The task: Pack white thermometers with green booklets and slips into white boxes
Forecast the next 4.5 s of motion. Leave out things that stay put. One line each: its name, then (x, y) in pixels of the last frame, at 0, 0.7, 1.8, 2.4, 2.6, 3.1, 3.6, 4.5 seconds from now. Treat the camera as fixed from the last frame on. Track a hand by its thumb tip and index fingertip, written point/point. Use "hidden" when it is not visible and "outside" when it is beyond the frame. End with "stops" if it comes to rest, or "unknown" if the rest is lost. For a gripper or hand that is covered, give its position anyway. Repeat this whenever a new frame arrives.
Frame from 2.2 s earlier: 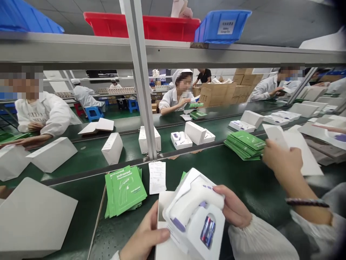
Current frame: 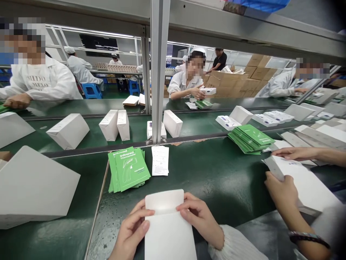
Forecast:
white cardboard box: (169, 231) (164, 239) (189, 174) (171, 122) (164, 122) stops
green booklet: (131, 168) (131, 168) (131, 168) (131, 168) (131, 168) (126, 169) (114, 164) (158, 181)
white paper slip: (160, 160) (160, 160) (160, 160) (160, 160) (160, 160) (160, 160) (165, 159) (155, 178)
left hand: (148, 220)/(151, 216) (153, 216)/(157, 216) (129, 181)/(128, 170) (118, 164)/(111, 162) (116, 163)/(111, 160) (117, 159)/(115, 162) (102, 160)/(103, 152) (153, 170)/(147, 165)
right hand: (181, 212)/(178, 214) (175, 211)/(171, 210) (199, 172)/(197, 165) (179, 117)/(180, 118) (170, 135)/(172, 136) (163, 149)/(165, 149) (168, 141)/(170, 147) (174, 132)/(187, 123)

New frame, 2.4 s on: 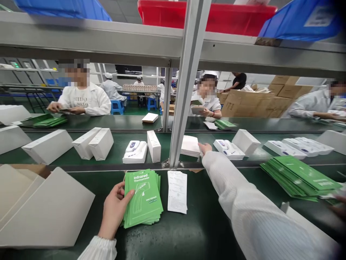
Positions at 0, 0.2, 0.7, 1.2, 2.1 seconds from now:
green booklet: (143, 194) (143, 194) (139, 195) (128, 191) (174, 217)
white paper slip: (177, 191) (177, 191) (177, 191) (184, 191) (172, 218)
left hand: (133, 190)/(126, 185) (130, 189)/(126, 182) (132, 184)/(129, 185) (119, 188)/(121, 176) (171, 208)/(162, 196)
right hand: (199, 140)/(200, 140) (188, 159)/(191, 160) (180, 175)/(182, 175) (188, 169)/(189, 177) (193, 156)/(208, 147)

